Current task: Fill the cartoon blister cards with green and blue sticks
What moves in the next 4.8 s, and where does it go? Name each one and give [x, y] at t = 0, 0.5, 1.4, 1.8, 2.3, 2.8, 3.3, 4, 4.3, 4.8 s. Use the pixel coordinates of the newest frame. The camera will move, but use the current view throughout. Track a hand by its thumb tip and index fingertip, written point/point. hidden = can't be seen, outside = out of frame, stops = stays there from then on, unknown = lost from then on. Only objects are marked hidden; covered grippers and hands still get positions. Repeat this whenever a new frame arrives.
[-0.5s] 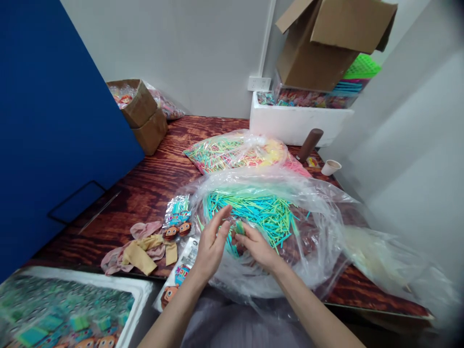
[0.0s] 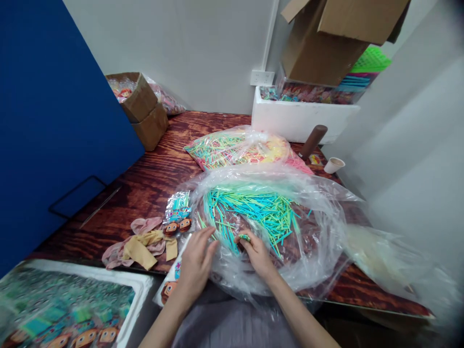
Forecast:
cartoon blister card: [175, 274] [175, 274] [193, 248] [193, 247] [193, 247] [196, 247] [198, 248] [196, 249] [193, 249] [190, 249]
left hand: [215, 243]/[218, 230] [189, 247]/[185, 248] [189, 237]/[194, 225] [189, 235]/[192, 234] [190, 232]/[194, 228] [191, 233]/[195, 227] [188, 231]/[192, 228] [185, 233]/[190, 230] [183, 235]/[188, 232] [184, 238]/[189, 235]

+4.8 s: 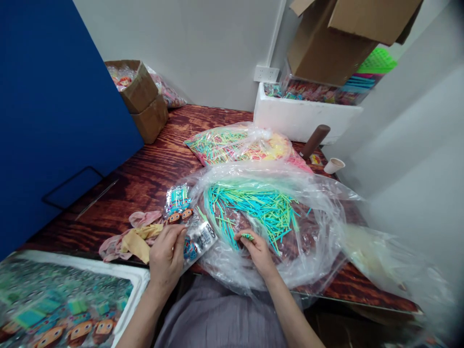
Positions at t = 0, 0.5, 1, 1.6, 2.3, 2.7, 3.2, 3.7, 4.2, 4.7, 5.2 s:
small bunch of green and blue sticks: [247, 237] [247, 237] [247, 235] [258, 196] [227, 220] [208, 248] [206, 257] [178, 192] [181, 192] [178, 193] hidden
cartoon blister card: [195, 244] [194, 244] [193, 244] [192, 243] [179, 255] [177, 258] [178, 260] [176, 206] [183, 203] [175, 205] [175, 205]
small bunch of green and blue sticks: hidden hidden hidden hidden hidden hidden hidden hidden hidden [261, 192] [240, 242]
left hand: [185, 232]/[190, 230] [185, 235]/[190, 233] [183, 239]/[189, 235] [195, 239]/[200, 237] [208, 242]/[215, 246] [203, 243]/[210, 245] [206, 246]/[209, 240] [171, 189]/[172, 188] [178, 193]/[172, 186] [178, 199]/[176, 192] [241, 220]/[248, 216]
right hand: [241, 237]/[236, 239] [241, 236]/[236, 238] [241, 236]/[238, 236] [260, 202]/[255, 203] [230, 208]/[227, 209] [217, 230]/[220, 211] [210, 246]/[203, 247] [256, 193]/[252, 197] [257, 192]/[253, 190] [259, 192]/[257, 193] [232, 234]/[232, 240]

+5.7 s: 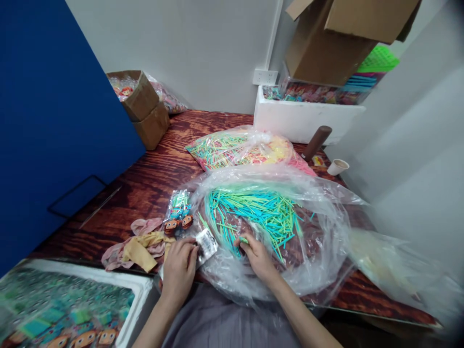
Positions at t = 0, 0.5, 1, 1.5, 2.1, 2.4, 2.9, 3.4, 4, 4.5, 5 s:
small bunch of green and blue sticks: [244, 242] [246, 244] [245, 244] [246, 245] [246, 244] [245, 244] [247, 232] [228, 221] [248, 233] [225, 231] [207, 258]
cartoon blister card: [199, 249] [199, 251] [197, 253] [192, 257] [194, 256] [194, 256] [192, 257] [183, 260] [179, 261] [168, 274] [163, 279]
left hand: [197, 248]/[199, 250] [197, 246]/[194, 242] [188, 245]/[189, 243] [180, 242]/[182, 239] [186, 245]/[188, 243] [189, 246]/[192, 244] [187, 248]/[190, 247] [183, 250]/[188, 249] [190, 255]/[196, 253] [205, 257]/[209, 257] [202, 259]/[204, 254]
right hand: [240, 243]/[236, 247] [241, 243]/[237, 246] [241, 244]/[236, 248] [241, 243]/[236, 248] [241, 243]/[236, 248] [241, 244]/[236, 248] [241, 233]/[239, 236] [230, 229]/[224, 229] [241, 235]/[240, 236] [224, 224]/[220, 225] [213, 239]/[204, 240]

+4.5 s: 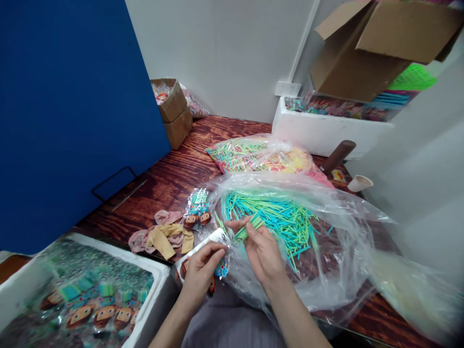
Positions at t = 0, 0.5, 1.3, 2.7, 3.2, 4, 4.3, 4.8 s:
small bunch of green and blue sticks: [248, 228] [231, 250] [228, 255] [207, 242] hidden hidden hidden hidden
cartoon blister card: [203, 255] [203, 256] [218, 266] [204, 256] [187, 210] hidden hidden hidden
left hand: [224, 250]/[227, 252] [222, 252]/[223, 248] [223, 256]/[221, 254] [209, 240]/[211, 236] [188, 195]/[186, 197] [196, 197]/[192, 195] [192, 201]/[185, 181] [196, 223]/[195, 209]
right hand: [248, 221]/[243, 222] [237, 233]/[228, 234] [234, 244]/[224, 247] [219, 217]/[211, 210] [210, 201]/[208, 195] [193, 206]/[198, 198] [194, 206]/[198, 190] [195, 219]/[193, 207]

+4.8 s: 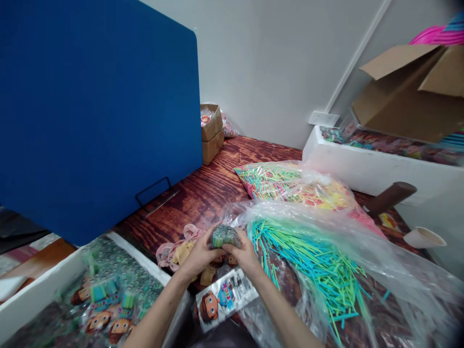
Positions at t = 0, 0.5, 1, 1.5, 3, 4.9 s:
stack of filled cartoon blister cards: [225, 241] [224, 244] [222, 244] [225, 244] [223, 244] outside
left hand: [227, 250]/[226, 233] [225, 252]/[225, 240] [225, 253]/[225, 243] [226, 252]/[226, 242] [225, 251]/[227, 239] outside
right hand: [225, 244]/[224, 230] [233, 246]/[227, 241] [233, 245]/[225, 243] [239, 247]/[228, 242] [233, 246]/[223, 242] [213, 305]/[201, 309]

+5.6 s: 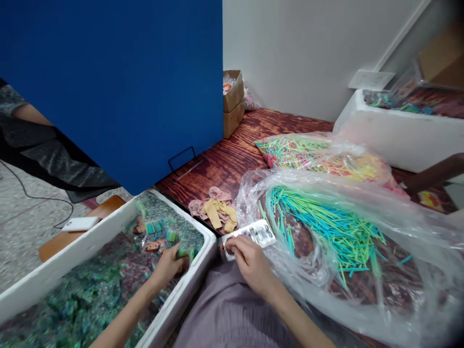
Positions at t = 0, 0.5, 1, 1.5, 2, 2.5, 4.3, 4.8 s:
stack of empty cartoon blister cards: [249, 239] [249, 238] [253, 239] [254, 237] [239, 211] hidden hidden hidden
large clear bag of green and blue sticks: [332, 237] [332, 237] [332, 237] [332, 237] [332, 237] [332, 237] [319, 232] [326, 223]
left hand: [184, 260]/[188, 256] [181, 252]/[177, 242] [192, 244]/[190, 230] [249, 241]/[249, 229] [243, 208]/[239, 203] unknown
right hand: [235, 248]/[226, 252] [240, 249]/[231, 252] [283, 256]/[274, 257] [299, 270]/[289, 268] [292, 277]/[286, 260] [307, 271]/[296, 263] [306, 287]/[290, 255] [313, 266]/[318, 228]

